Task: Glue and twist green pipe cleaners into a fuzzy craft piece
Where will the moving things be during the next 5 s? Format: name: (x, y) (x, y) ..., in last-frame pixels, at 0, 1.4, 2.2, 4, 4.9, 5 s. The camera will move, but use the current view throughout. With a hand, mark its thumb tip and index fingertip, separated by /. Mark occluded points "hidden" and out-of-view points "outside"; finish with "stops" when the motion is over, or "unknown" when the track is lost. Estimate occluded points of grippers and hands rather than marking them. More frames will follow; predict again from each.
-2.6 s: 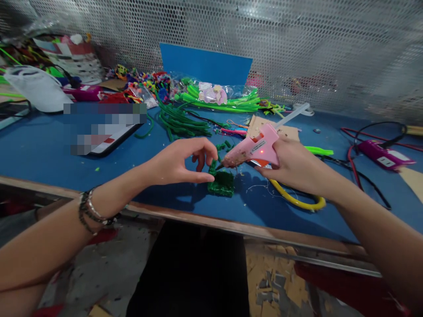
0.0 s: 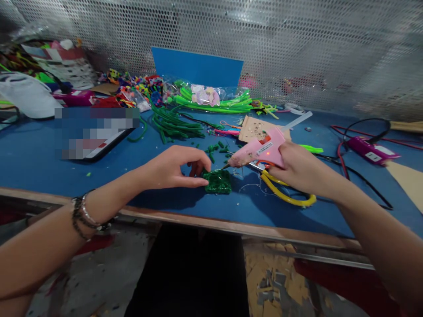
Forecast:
pink hot glue gun: (266, 151) (271, 152) (294, 150) (302, 134) hidden outside
dark green pipe cleaner craft piece: (217, 181) (218, 182) (218, 181) (223, 176) (207, 169) (201, 163)
left hand: (209, 183)/(206, 175) (209, 183)/(206, 175) (208, 182)/(205, 175) (207, 183)/(201, 178) (194, 168)/(187, 167) (189, 163)/(182, 162)
right hand: (270, 165)/(281, 167) (274, 168)/(289, 168) (281, 171)/(307, 172) (282, 162)/(298, 156) outside (419, 43)/(422, 47)

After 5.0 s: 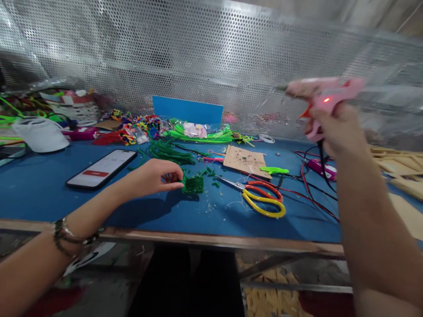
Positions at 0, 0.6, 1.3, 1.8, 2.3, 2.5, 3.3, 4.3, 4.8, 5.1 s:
pink hot glue gun: (324, 95) (261, 155) (259, 155) (258, 155) (259, 155) (259, 155) (257, 153) stops
dark green pipe cleaner craft piece: (193, 185) (180, 189) (192, 194) (190, 195) (187, 195) (187, 194) (189, 194) (185, 193) (184, 188) (196, 171)
left hand: (184, 186)/(178, 185) (171, 180)/(178, 169) (188, 230)/(194, 196) (176, 242)/(192, 201) (179, 233)/(191, 202) (178, 232)/(192, 203) (180, 230)/(189, 203) (173, 205)/(182, 192) (176, 201)/(180, 188) (190, 179)/(190, 172)
right hand: (307, 114)/(308, 115) (259, 166)/(267, 167) (259, 169)/(268, 169) (258, 169)/(267, 170) unknown

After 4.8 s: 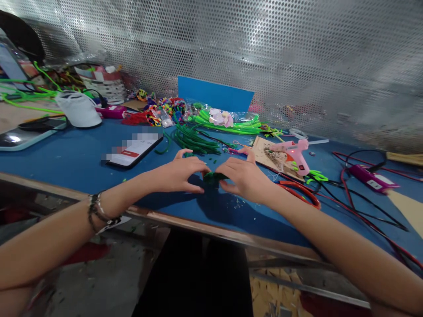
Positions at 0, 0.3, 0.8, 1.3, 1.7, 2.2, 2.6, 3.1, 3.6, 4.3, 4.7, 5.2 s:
dark green pipe cleaner craft piece: (213, 180) (231, 164) (245, 174) (243, 179) (245, 187) (245, 191) (244, 196) (241, 197) (242, 194) (245, 191) (247, 186) (240, 173)
left hand: (204, 191)/(208, 178) (224, 172)/(223, 164) (243, 179)/(237, 173) (242, 187)/(233, 183) (247, 187)/(232, 187) (245, 193)/(233, 191) (246, 195)/(234, 195) (247, 201)/(233, 196) (245, 202)/(239, 198) (244, 196)/(233, 193) (246, 189)/(235, 190) (240, 164)/(226, 185)
right hand: (221, 179)/(218, 179) (239, 170)/(236, 163) (252, 179)/(251, 175) (254, 183)/(249, 177) (246, 193)/(257, 195) (246, 210)/(260, 196) (244, 204)/(259, 204) (245, 201)/(256, 205) (247, 198)/(262, 206) (242, 212)/(249, 193) (247, 202)/(259, 199) (249, 186)/(246, 178)

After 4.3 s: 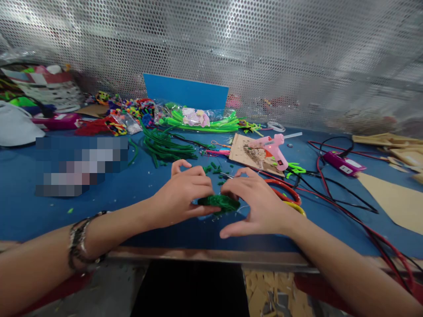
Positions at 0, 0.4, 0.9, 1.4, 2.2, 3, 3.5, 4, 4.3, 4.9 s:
dark green pipe cleaner craft piece: (219, 203) (221, 196) (211, 182) (215, 192) (208, 178) (199, 165) (197, 164) (194, 161) (196, 160) (208, 179)
left hand: (220, 208)/(209, 205) (220, 200)/(210, 202) (210, 172)/(198, 199) (218, 204)/(216, 185) (214, 185)/(204, 184) (205, 171)/(194, 168) (204, 168)/(192, 167) (200, 165)/(189, 166) (201, 165)/(190, 165) (212, 184)/(211, 179)
right hand: (215, 232)/(225, 204) (218, 219)/(235, 210) (223, 198)/(217, 189) (220, 201)/(219, 192) (215, 200)/(218, 185) (268, 159)/(261, 180) (258, 166)/(258, 163) (341, 87)/(296, 110) (331, 21)/(291, 50) (214, 195)/(209, 175)

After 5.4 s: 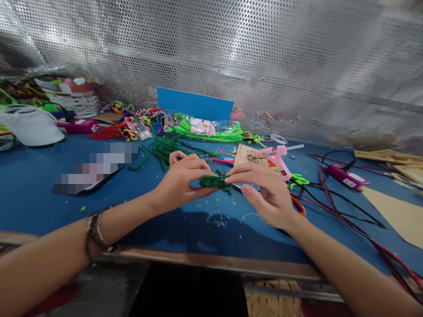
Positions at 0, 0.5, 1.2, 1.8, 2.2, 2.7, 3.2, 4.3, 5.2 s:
dark green pipe cleaner craft piece: (215, 182) (215, 180) (214, 180) (209, 171) (214, 180) (215, 184) (218, 189) (215, 182) (213, 180)
left hand: (220, 187)/(217, 183) (220, 187)/(217, 183) (219, 185)/(215, 181) (216, 175)/(211, 173) (215, 181)/(217, 175) (204, 175)/(222, 176) (216, 189)/(223, 185) (212, 182)/(220, 178) (214, 185)/(218, 181)
right hand: (240, 187)/(225, 182) (243, 176)/(229, 175) (240, 177)/(224, 172) (236, 176)/(243, 186) (232, 185)/(235, 186) (233, 189)/(234, 191) (235, 178)/(227, 182) (242, 182)/(241, 184) (243, 185)/(246, 190)

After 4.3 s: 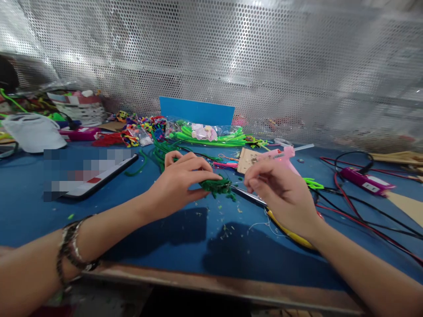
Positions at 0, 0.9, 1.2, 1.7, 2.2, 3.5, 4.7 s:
dark green pipe cleaner craft piece: (216, 186) (215, 184) (218, 188) (220, 186) (223, 190) (223, 193) (229, 215)
left hand: (213, 187)/(221, 181) (215, 190)/(220, 185) (217, 192)/(220, 187) (219, 195)/(214, 194) (222, 196)/(225, 191) (224, 197)/(225, 196) (234, 223)/(228, 217)
right hand: (247, 184)/(246, 187) (248, 187)/(252, 194) (228, 202)/(226, 180) (229, 195)/(228, 184) (236, 198)/(233, 187) (230, 200)/(229, 192) (223, 230)/(246, 235)

